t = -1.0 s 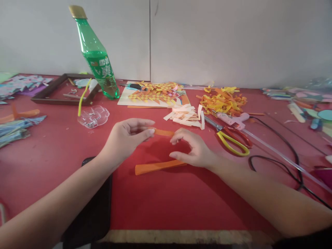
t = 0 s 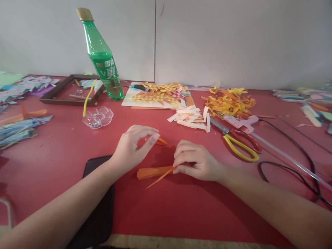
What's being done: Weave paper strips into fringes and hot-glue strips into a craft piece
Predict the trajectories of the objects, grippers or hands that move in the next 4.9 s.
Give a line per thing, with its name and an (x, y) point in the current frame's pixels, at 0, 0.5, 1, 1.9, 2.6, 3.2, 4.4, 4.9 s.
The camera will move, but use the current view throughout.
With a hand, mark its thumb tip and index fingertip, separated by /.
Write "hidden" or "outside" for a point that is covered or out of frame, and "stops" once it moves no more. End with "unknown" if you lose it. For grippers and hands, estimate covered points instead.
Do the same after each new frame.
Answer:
orange paper strip: (161, 178) (174, 134) (165, 144) (170, 151) (172, 143) (172, 141) (152, 131) (152, 131)
orange paper strip: hidden hidden hidden hidden hidden hidden (164, 167) (175, 170)
left hand: (157, 136)/(160, 138) (162, 138)/(157, 140) (164, 139)/(157, 128) (173, 162)/(172, 152) (165, 142)/(161, 140) (165, 141)/(159, 141) (156, 137)/(159, 136) (166, 145)/(162, 144)
right hand: (174, 169)/(176, 170) (177, 153)/(175, 139) (179, 160)/(174, 159) (176, 157)/(182, 155) (179, 148)/(182, 142) (180, 143)/(184, 141) (174, 169)/(178, 171) (186, 159)/(176, 161)

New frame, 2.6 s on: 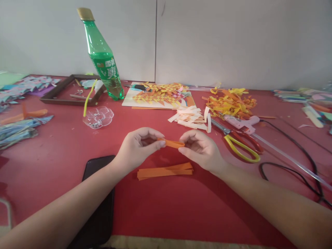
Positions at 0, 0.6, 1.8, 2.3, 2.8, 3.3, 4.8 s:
orange paper strip: (173, 144) (173, 141) (153, 131) stops
orange paper strip: hidden hidden (165, 167) (176, 170) (176, 154) (172, 150) (170, 141)
left hand: (165, 143)/(162, 140) (166, 142)/(160, 142) (157, 137)/(160, 137) (167, 145)/(163, 144) (168, 149)/(169, 146) (170, 153)/(173, 148) (164, 140)/(161, 134)
right hand: (179, 148)/(183, 142) (181, 143)/(185, 141) (174, 170)/(179, 171) (186, 160)/(176, 162) (181, 164)/(180, 169) (177, 154)/(186, 155) (179, 144)/(180, 146)

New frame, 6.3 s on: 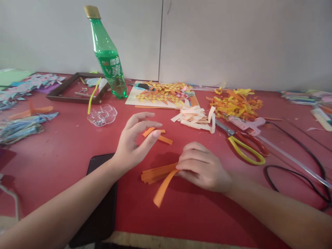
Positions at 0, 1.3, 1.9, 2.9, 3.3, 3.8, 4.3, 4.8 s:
orange paper strip: (166, 184) (173, 159) (176, 155) (175, 145) (174, 144) (174, 143) (159, 131) (162, 129)
left hand: (156, 132)/(161, 128) (171, 155)/(181, 158) (171, 148)/(173, 145) (170, 143)/(167, 139) (168, 141)/(165, 139) (168, 141)/(162, 138) (154, 133)/(155, 130) (161, 135)/(162, 133)
right hand: (177, 170)/(178, 171) (177, 164)/(185, 166) (178, 163)/(184, 158) (182, 151)/(183, 142) (184, 147)/(184, 146) (185, 148)/(185, 150) (173, 172)/(171, 169) (174, 169)/(177, 170)

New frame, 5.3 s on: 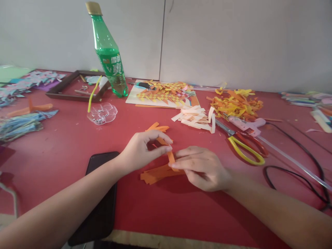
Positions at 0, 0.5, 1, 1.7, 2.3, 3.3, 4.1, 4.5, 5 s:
orange paper strip: (171, 157) (177, 151) (176, 148) (176, 142) (173, 141) (159, 122) stops
orange paper strip: hidden (171, 194) (171, 194) (171, 194) (171, 194) (170, 148) (174, 148) (175, 148) (175, 143)
left hand: (171, 148)/(169, 146) (171, 148)/(170, 144) (173, 143)/(173, 141) (169, 140)/(164, 138) (163, 136)/(160, 135) (167, 147)/(172, 141) (169, 145)/(170, 141) (173, 148)/(171, 141) (170, 141)/(166, 138)
right hand: (184, 166)/(174, 168) (183, 158)/(187, 162) (182, 154)/(186, 153) (186, 145)/(189, 145) (183, 148)/(185, 143) (181, 165)/(179, 168) (181, 154)/(190, 156) (179, 154)/(188, 145) (183, 147)/(188, 146)

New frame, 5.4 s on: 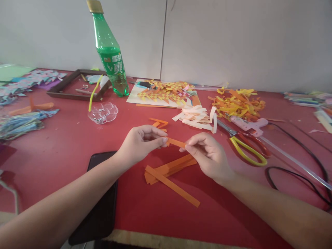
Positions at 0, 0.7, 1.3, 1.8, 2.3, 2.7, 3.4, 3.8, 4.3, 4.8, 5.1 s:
orange paper strip: (176, 142) (160, 142) stops
orange paper strip: (173, 187) (169, 184) (167, 178) (174, 171) (173, 174) (176, 150) (176, 148) (177, 145) (174, 143) (153, 126) (154, 125)
left hand: (169, 140)/(164, 138) (148, 127)/(153, 125) (150, 127)/(155, 125) (157, 128)/(160, 131) (169, 145)/(168, 138) (170, 149)/(174, 141) (172, 145)/(169, 141) (170, 142)/(165, 141) (165, 136)/(161, 137) (145, 133)/(154, 125) (147, 134)/(157, 127)
right hand: (187, 146)/(190, 146) (167, 201)/(172, 185) (171, 180)/(174, 180) (180, 169)/(181, 174) (181, 169)/(171, 169) (183, 160)/(190, 166) (181, 152)/(188, 152) (185, 148)/(190, 146) (180, 148)/(186, 141) (176, 167)/(171, 170) (175, 169)/(174, 171)

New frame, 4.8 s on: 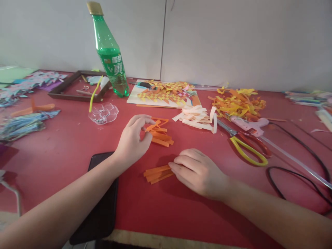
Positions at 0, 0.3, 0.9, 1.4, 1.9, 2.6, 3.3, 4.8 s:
orange paper strip: hidden (164, 178) (174, 156) (176, 162) (176, 151) (177, 147) (173, 140) (161, 126)
left hand: (145, 133)/(154, 125) (147, 134)/(157, 128) (172, 155)/(172, 151) (171, 149)/(168, 151) (170, 142)/(173, 142) (172, 146)/(171, 141) (164, 136)/(161, 136) (171, 145)/(168, 143)
right hand: (176, 168)/(171, 170) (175, 169)/(174, 171) (182, 165)/(178, 167) (183, 175)/(181, 175) (183, 157)/(187, 154) (187, 149)/(188, 147) (184, 145)/(183, 141) (186, 166)/(177, 167)

